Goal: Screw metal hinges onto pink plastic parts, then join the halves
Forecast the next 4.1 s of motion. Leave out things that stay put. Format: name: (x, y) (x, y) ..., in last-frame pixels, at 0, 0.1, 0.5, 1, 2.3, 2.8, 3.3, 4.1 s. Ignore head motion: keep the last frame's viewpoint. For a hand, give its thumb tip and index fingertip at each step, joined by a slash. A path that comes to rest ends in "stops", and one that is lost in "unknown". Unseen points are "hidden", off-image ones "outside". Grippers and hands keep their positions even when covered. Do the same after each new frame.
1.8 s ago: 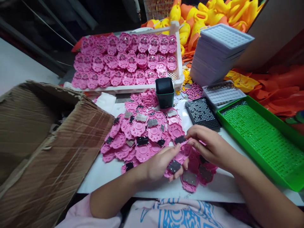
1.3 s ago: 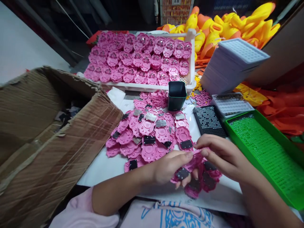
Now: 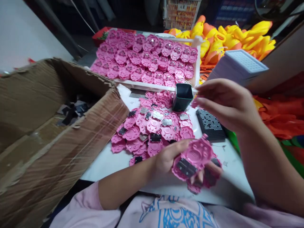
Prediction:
pink plastic shell with dark plate: (192, 160) (196, 154) (203, 153) (211, 155) (195, 159) (198, 142) (242, 164) (240, 162)
pink plastic shell with dark plate: (187, 134) (187, 134) (187, 134) (187, 134) (187, 134) (187, 134) (190, 138) (198, 134)
small pink plastic clip: (195, 101) (219, 116) (197, 136) (197, 137) hidden hidden hidden hidden
left hand: (190, 142)/(212, 160) (190, 137)/(207, 144) (191, 140)/(194, 132) (200, 145)/(203, 141) (188, 139)/(190, 146) (190, 142)/(188, 128) (192, 152)/(194, 142) (194, 155)/(208, 146)
right hand: (195, 101)/(191, 92) (220, 116)/(219, 102) (203, 144)/(199, 142) (204, 144)/(200, 143) (209, 157)/(204, 148) (197, 150)/(197, 141) (239, 164)/(238, 159) unknown

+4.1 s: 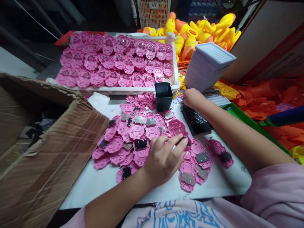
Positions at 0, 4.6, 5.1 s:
pink plastic shell with dark plate: (180, 133) (177, 142) (177, 145)
tiny pink plastic button: hidden (222, 132) (230, 127)
left hand: (181, 154)/(190, 144) (182, 148)/(172, 129) (181, 148)/(173, 130)

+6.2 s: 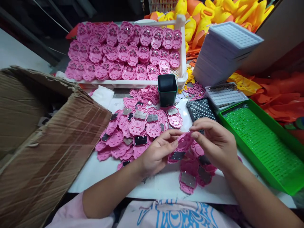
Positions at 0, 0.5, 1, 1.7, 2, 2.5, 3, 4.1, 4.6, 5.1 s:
pink plastic shell with dark plate: (181, 148) (181, 153) (183, 155) (182, 158) (181, 148) (175, 153) (174, 157) (176, 198) (168, 194) (168, 183)
left hand: (179, 143)/(183, 134) (181, 148)/(184, 141) (183, 152)/(185, 144) (185, 164)/(187, 153) (183, 155)/(183, 147) (182, 153)/(186, 148) (180, 147)/(180, 153) (181, 192)/(188, 184) (170, 191)/(184, 181) (166, 170)/(179, 165)
right hand: (191, 134)/(191, 131) (188, 137)/(192, 136) (191, 138)/(192, 135) (193, 145)/(188, 144) (189, 139)/(184, 138) (181, 147)/(178, 145) (182, 147)/(176, 148) (154, 115)/(153, 114) (139, 97)/(141, 92) (132, 89)/(134, 89)

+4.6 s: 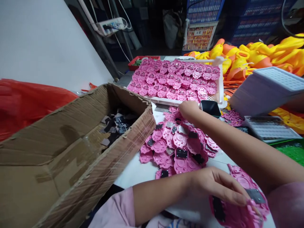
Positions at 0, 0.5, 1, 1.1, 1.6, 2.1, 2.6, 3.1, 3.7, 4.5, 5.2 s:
pink plastic shell with dark plate: (234, 212) (234, 203) (239, 172) (242, 171) (272, 174) (266, 174) (267, 172) (261, 175) (263, 177) (258, 179) (257, 177)
small pink plastic clip: hidden hidden (257, 157) (259, 162) (247, 162) (233, 154) (254, 164) (245, 162) (236, 159) (234, 168) hidden
left hand: (247, 206)/(246, 206) (236, 185)/(237, 187) (226, 156)/(227, 148) (226, 158)/(226, 148) (238, 170)/(237, 157) (239, 168)/(237, 157) (238, 167)/(235, 156) (237, 169)/(242, 160) (244, 173)/(248, 164) (233, 168)/(238, 169) (236, 169)/(230, 171)
right hand: (180, 113)/(182, 109) (181, 106)/(181, 106) (255, 158)/(259, 150) (260, 162)/(257, 153) (250, 169)/(245, 163) (249, 168)/(239, 157) (253, 165)/(253, 156) (245, 167)/(242, 156) (240, 169)/(235, 159) (244, 179)/(245, 175) (269, 185)/(253, 173)

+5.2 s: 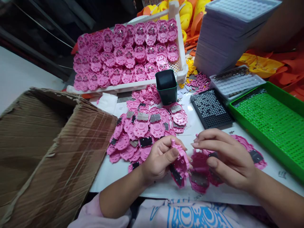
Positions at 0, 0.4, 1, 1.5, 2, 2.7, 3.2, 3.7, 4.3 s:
pink plastic shell with dark plate: (179, 163) (174, 167) (176, 167) (182, 167) (185, 163) (178, 171) stops
pink plastic shell with silver plate: (178, 115) (178, 115) (178, 115) (178, 115) (178, 115) (178, 115) (185, 113) (180, 186) (181, 148)
left hand: (178, 150)/(181, 151) (168, 147)/(177, 152) (176, 148)/(182, 152) (192, 153)/(189, 154) (195, 159)/(192, 145) (188, 153)/(186, 154) (192, 159)/(192, 161) (181, 154)/(198, 178) (174, 152)/(183, 128)
right hand: (208, 158)/(194, 150) (202, 157)/(192, 152) (202, 159)/(191, 154) (222, 141)/(206, 140) (214, 139)/(205, 139) (194, 134)/(185, 128) (198, 139)/(192, 125) (220, 184)/(209, 191) (193, 87)/(195, 87)

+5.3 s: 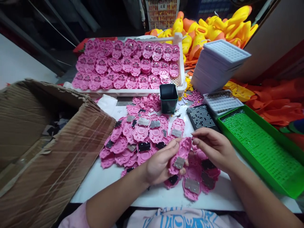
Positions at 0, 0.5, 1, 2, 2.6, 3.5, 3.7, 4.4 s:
pink plastic shell with silver plate: (181, 156) (182, 160) (182, 163) (184, 173) (177, 188) (185, 162) (189, 164) (189, 162)
small pink plastic clip: hidden hidden hidden hidden hidden (200, 139) (194, 148) (187, 147)
left hand: (180, 144)/(186, 144) (182, 146)/(186, 151) (184, 152)/(186, 157) (186, 173)/(193, 163) (180, 200)/(196, 182) (179, 146)/(189, 140) (180, 148)/(189, 141) (183, 151)/(189, 149)
right hand: (194, 140)/(191, 135) (194, 142)/(191, 143) (195, 147)/(190, 147) (194, 126)/(186, 127) (142, 113)/(142, 111) (201, 143)/(206, 137) (195, 152)/(197, 147) (191, 154)/(192, 151)

